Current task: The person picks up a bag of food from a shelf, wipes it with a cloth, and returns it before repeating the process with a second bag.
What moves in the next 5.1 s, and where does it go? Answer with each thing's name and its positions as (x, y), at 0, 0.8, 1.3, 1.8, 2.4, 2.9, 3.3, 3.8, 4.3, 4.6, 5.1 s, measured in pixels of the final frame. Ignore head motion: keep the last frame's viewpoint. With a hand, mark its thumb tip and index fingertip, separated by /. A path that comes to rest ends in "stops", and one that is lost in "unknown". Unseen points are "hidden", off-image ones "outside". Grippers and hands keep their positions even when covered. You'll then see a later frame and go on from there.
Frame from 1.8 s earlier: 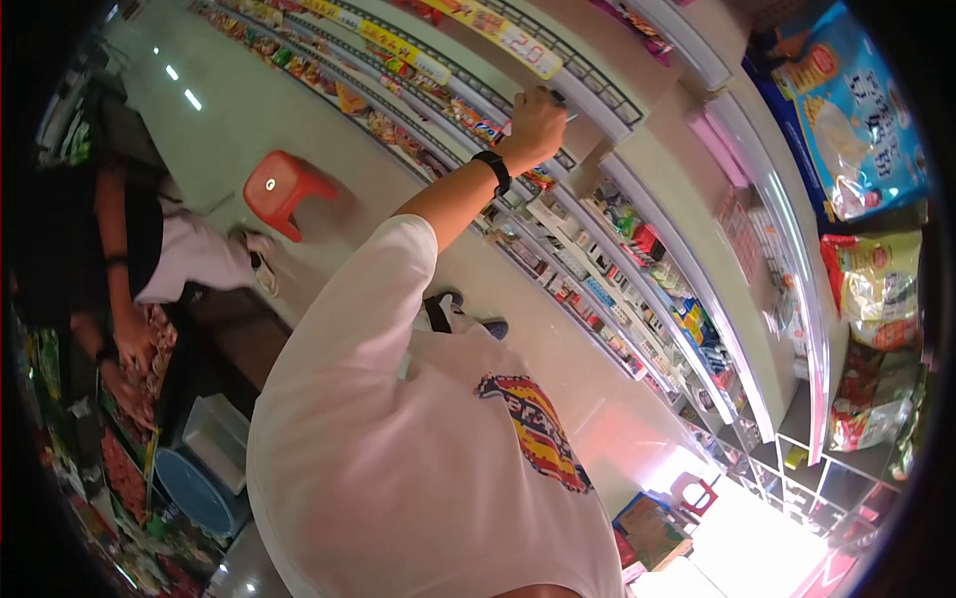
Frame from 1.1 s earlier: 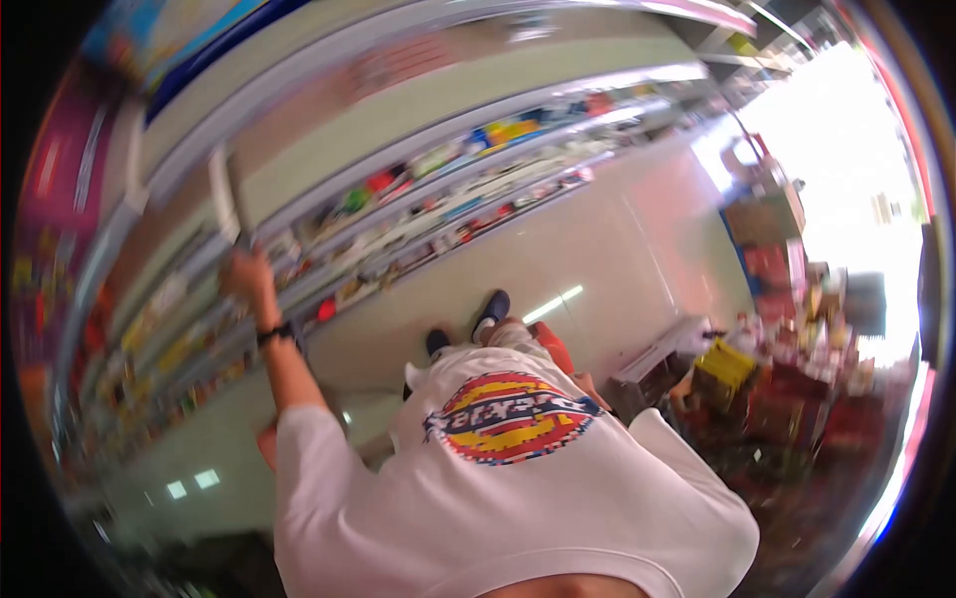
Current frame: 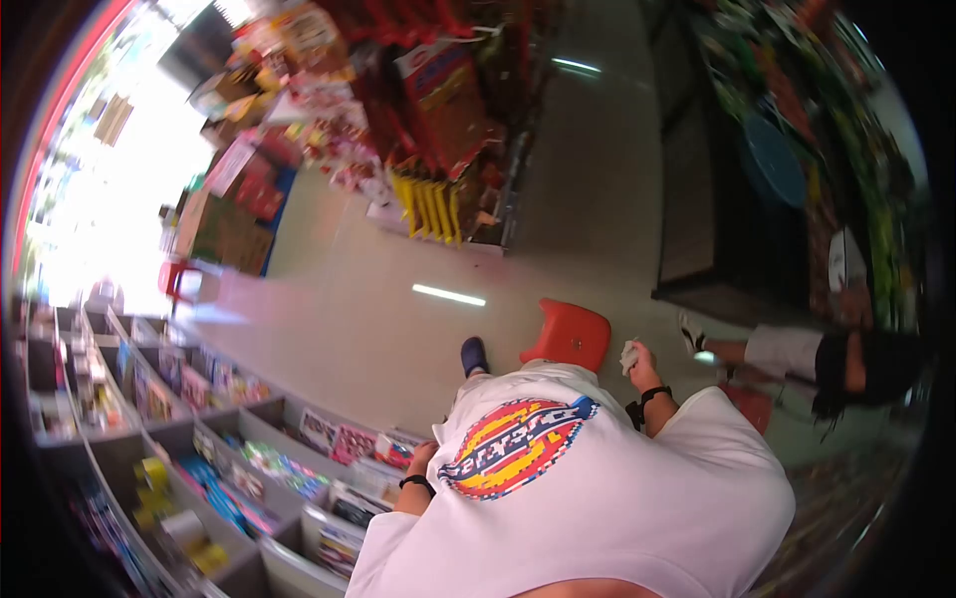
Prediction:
off-white cloth: (629, 356) (706, 156) (720, 60) (742, 38) outside outside outside outside outside outside outside
left hand: (432, 439)/(434, 435) (481, 237)/(484, 235) (554, 181)/(551, 187) (593, 60)/(592, 63) (625, 66)/(622, 69) (612, 34)/(611, 38) (600, 15)/(598, 17) (633, 39)/(633, 45) (609, 11)/(603, 16) (617, 49)/(615, 53) (606, 50)/(606, 54)
right hand: (633, 342)/(630, 342) (617, 353)/(619, 358) (723, 72)/(723, 67) (726, 43)/(734, 43) outside outside outside outside outside outside outside

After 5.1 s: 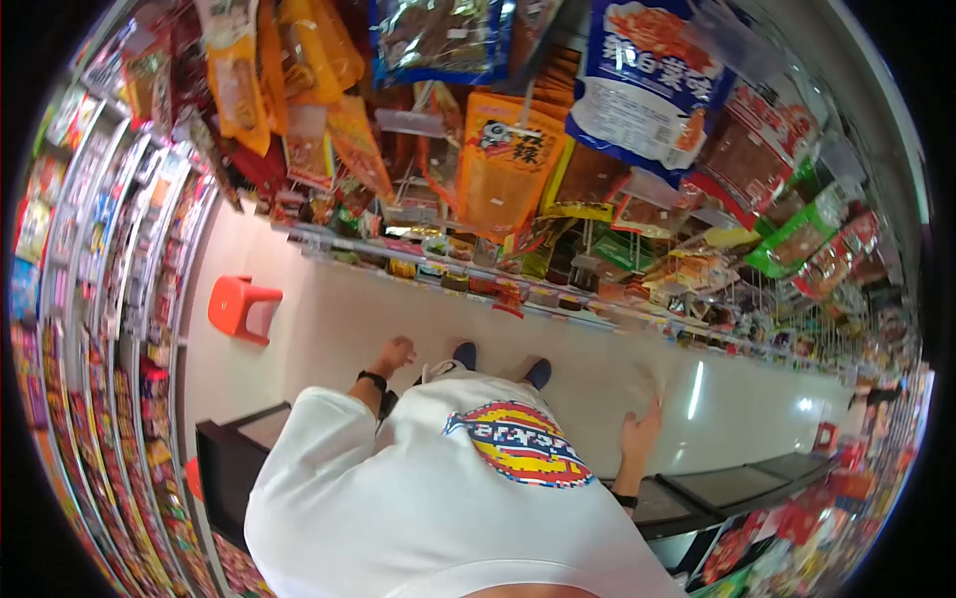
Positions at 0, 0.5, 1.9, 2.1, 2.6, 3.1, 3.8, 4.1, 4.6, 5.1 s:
off-white cloth: (644, 389) (655, 382) (688, 345) (688, 360) (691, 359) (607, 333) (608, 340) (699, 315) (736, 342) (610, 371)
blue snack bag: (651, 82) (651, 82) (656, 75) (657, 77) (603, 208) (548, 301) (542, 295) (504, 291) (488, 287) (492, 289)
left hand: (412, 345)/(416, 346) (420, 360)/(423, 356) (663, 122)/(598, 47) (681, 127)/(639, 58) (623, 283)/(617, 216) (552, 346)/(579, 300) (522, 311)/(560, 282) (483, 304)/(515, 277) (473, 297)/(489, 268) (474, 297)/(492, 275)
right hand: (639, 418)/(664, 397) (638, 401)/(654, 390) (654, 373)/(680, 351) (655, 381)/(682, 357) (656, 379)/(682, 354) (556, 422)/(576, 339) (567, 419)/(582, 341) (647, 384)/(667, 332) (668, 362)/(687, 311) (615, 381)/(604, 382)

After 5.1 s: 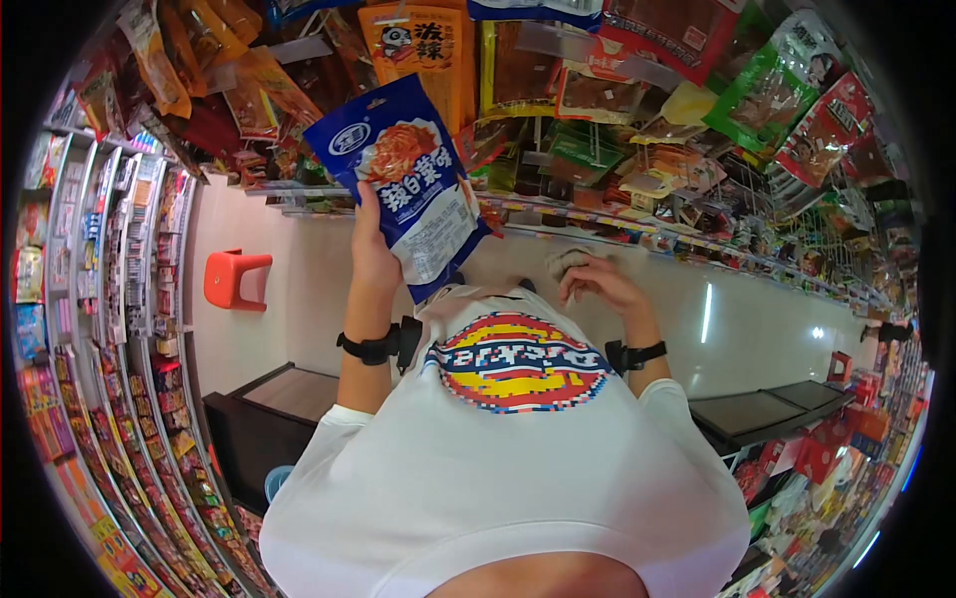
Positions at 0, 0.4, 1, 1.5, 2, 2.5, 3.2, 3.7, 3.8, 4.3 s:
off-white cloth: (568, 268) (606, 266) (725, 270) (600, 187) (479, 152) (500, 145) (583, 134) (551, 146) (465, 157) (503, 212)
blue snack bag: (403, 184) (410, 187) (430, 180) (468, 170) (499, 177) (497, 195) (486, 203) (496, 187) (506, 183) (465, 169)
left hand: (360, 184)/(390, 165) (367, 184)/(395, 169) (388, 176)/(415, 166) (438, 159)/(472, 149) (484, 197)/(476, 141) (474, 212)/(463, 142) (453, 217)/(433, 138) (455, 190)/(454, 129) (459, 183)/(459, 127) (395, 148)/(438, 124)
right hand: (573, 277)/(564, 281) (607, 258)/(615, 254) (768, 269)/(758, 213) (614, 194)/(619, 138) (501, 174)/(481, 143) (511, 177)/(485, 143) (578, 169)/(566, 132) (532, 188)/(526, 151) (478, 205)/(470, 166) (468, 247)/(458, 214)

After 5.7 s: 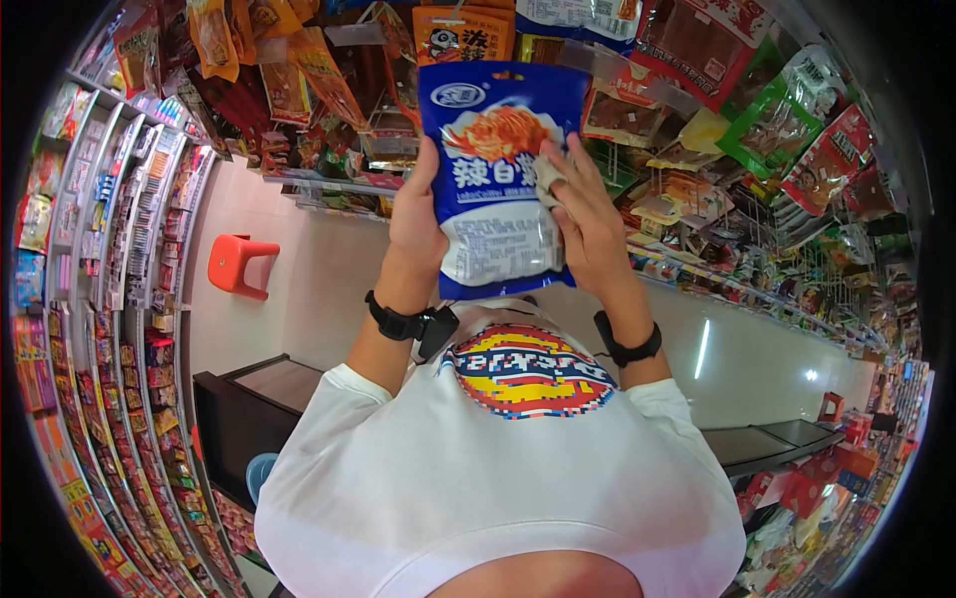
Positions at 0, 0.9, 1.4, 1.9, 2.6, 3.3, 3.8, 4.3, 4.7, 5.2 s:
off-white cloth: (551, 179) (597, 215) (610, 204) (546, 217) (546, 195) (568, 177) (602, 167) (608, 222) (559, 222) (552, 221)
blue snack bag: (500, 179) (499, 161) (548, 162) (569, 160) (538, 139) (540, 139) (531, 142) (472, 120) (493, 117) (502, 121)
left hand: (425, 138)/(471, 121) (437, 125)/(472, 107) (510, 123)/(541, 107) (515, 111)/(552, 99) (478, 103)/(514, 90) (472, 100)/(509, 79) (458, 99)/(498, 75) (389, 88)/(431, 72) (426, 81)/(462, 69) (431, 88)/(466, 72)
right hand: (558, 202)/(556, 188) (633, 208)/(624, 189) (625, 264)/(606, 211) (537, 292)/(526, 251) (526, 272)/(527, 237) (555, 222)/(557, 190) (582, 210)/(602, 160) (608, 244)/(611, 213) (566, 249)/(565, 232) (564, 237)/(572, 198)

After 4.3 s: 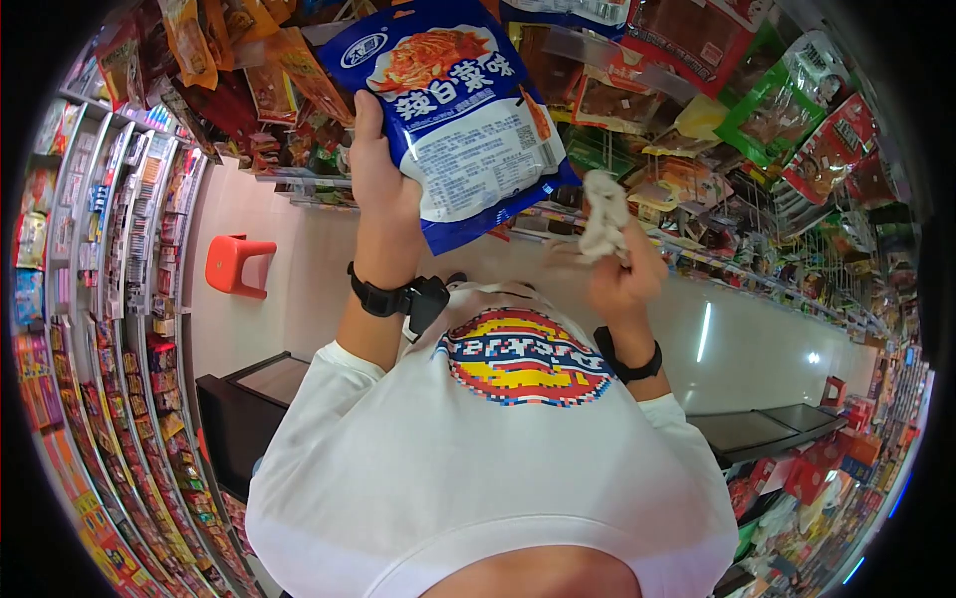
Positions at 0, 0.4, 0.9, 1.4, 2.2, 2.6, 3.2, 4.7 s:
off-white cloth: (600, 218) (549, 220) (540, 220) (622, 204) (535, 203) (575, 126) (518, 173) (566, 203)
blue snack bag: (453, 117) (474, 113) (483, 118) (504, 129) (538, 156) (533, 188) (551, 162) (492, 134)
left hand: (363, 90)/(407, 68) (400, 80)/(439, 63) (405, 87)/(443, 67) (432, 144)/(461, 115) (458, 123)/(536, 121) (494, 139)/(557, 140) (467, 115)/(535, 120) (394, 100)/(445, 78)
right hand: (601, 241)/(603, 210) (557, 248)/(554, 232) (554, 236)/(561, 196) (598, 192)/(606, 182) (533, 258)/(530, 189) (545, 172)/(575, 108) (512, 236)/(509, 180) (555, 230)/(573, 193)

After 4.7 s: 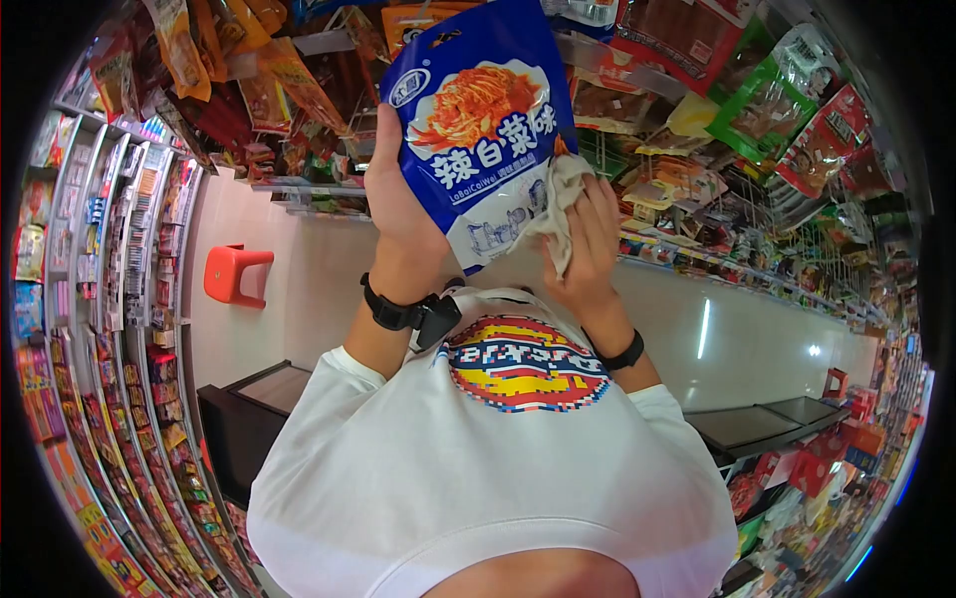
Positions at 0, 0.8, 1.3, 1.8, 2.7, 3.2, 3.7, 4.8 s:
off-white cloth: (559, 206) (487, 253) (612, 225) (541, 159) (561, 229) (591, 214) (677, 256) (588, 197)
blue snack bag: (482, 141) (455, 121) (452, 131) (543, 175) (577, 130) (610, 71) (647, 140) (617, 44)
blue snack bag: (584, 12) (584, 12) (584, 12) (584, 12) (584, 12) (584, 12) outside (345, 120)
left hand: (385, 110)/(435, 86) (349, 106)/(392, 82) (354, 111)/(413, 82) (483, 124)/(550, 126) (392, 130)/(436, 56) (431, 142)/(480, 114) outside (370, 182)/(352, 142)
right hand: (548, 233)/(565, 196) (502, 288)/(497, 268) (603, 259)/(608, 218) (516, 224)/(537, 160) (571, 224)/(597, 196) (621, 172)/(655, 151) (649, 226)/(682, 208) (647, 143)/(672, 126)

